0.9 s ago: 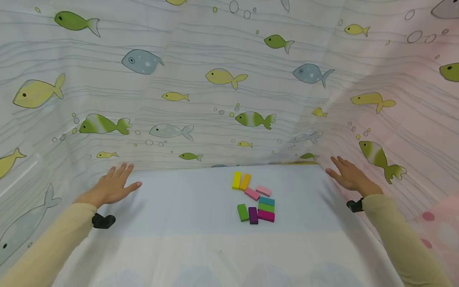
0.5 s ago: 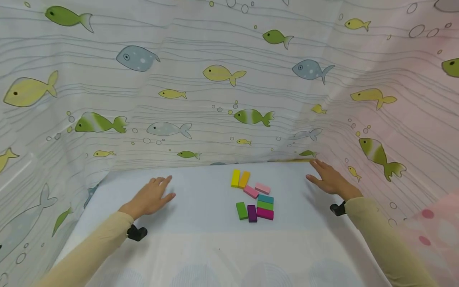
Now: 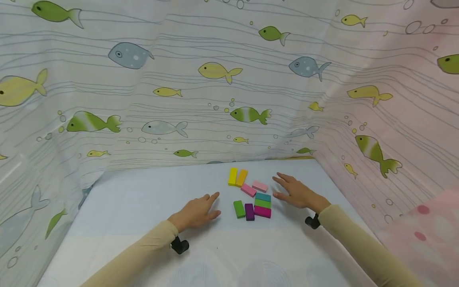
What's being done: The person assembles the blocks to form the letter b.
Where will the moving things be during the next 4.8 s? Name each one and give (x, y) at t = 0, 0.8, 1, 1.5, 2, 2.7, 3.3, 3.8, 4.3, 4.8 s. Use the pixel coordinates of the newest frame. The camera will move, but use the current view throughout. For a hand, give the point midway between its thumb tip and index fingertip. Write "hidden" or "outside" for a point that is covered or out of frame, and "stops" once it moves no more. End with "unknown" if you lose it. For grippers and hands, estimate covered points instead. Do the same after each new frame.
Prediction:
green block: (240, 209) (241, 210) (240, 210) (241, 210) (241, 215) (230, 225) (220, 231) (212, 234) (205, 234) (201, 233)
purple block: (250, 212) (250, 212) (250, 212) (249, 213) (248, 212) (241, 210) (227, 208) (214, 208) (205, 212) (202, 214)
left hand: (215, 204) (238, 211) (237, 210) (237, 211) (236, 216) (227, 227) (217, 232) (208, 235) (200, 235) (197, 234)
right hand: (270, 187) (247, 214) (247, 214) (246, 214) (246, 214) (238, 212) (224, 209) (211, 210) (202, 215) (199, 217)

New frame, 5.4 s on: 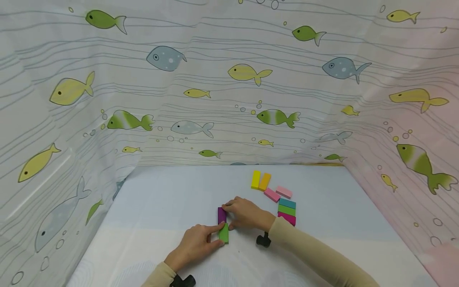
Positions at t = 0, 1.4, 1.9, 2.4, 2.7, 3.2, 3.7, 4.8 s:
yellow block: (256, 179) (255, 179) (255, 179) (234, 187) (227, 189) (221, 194) stops
left hand: (220, 235) (220, 226) stops
right hand: (220, 220) (253, 182) (250, 183) (230, 192) (223, 194) (218, 200) (219, 202) (263, 177)

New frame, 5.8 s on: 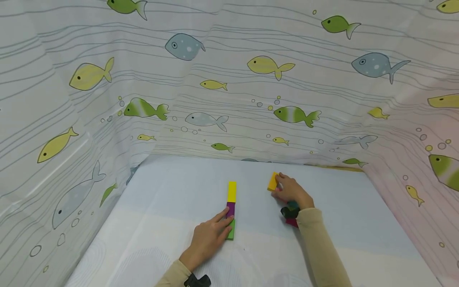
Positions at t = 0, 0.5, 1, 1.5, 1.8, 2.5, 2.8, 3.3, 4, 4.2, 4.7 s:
orange block: (273, 182) (272, 181) (262, 175) (249, 170) (241, 170) (233, 171) stops
right hand: (270, 185) (268, 184) (257, 179) (244, 174) (237, 171) (229, 174) stops

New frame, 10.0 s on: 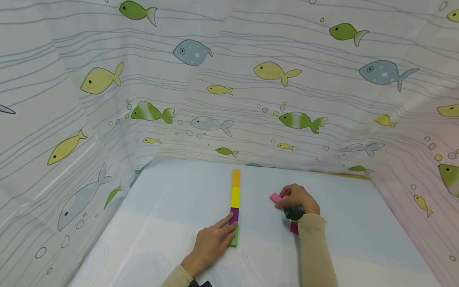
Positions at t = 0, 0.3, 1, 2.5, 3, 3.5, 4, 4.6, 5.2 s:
bright pink block: (277, 199) (275, 198) (263, 195) (251, 195) stops
right hand: (275, 203) (273, 201) (258, 197) (253, 194) stops

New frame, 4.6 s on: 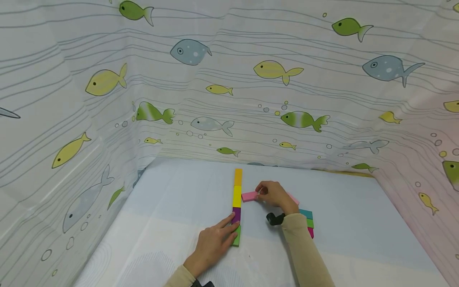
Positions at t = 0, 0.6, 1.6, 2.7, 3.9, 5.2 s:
pale pink block: (294, 200) hidden (290, 199) (290, 200) (276, 202) (269, 202)
right hand: (252, 196) (254, 195) (290, 203) (290, 204) (277, 206) (269, 206)

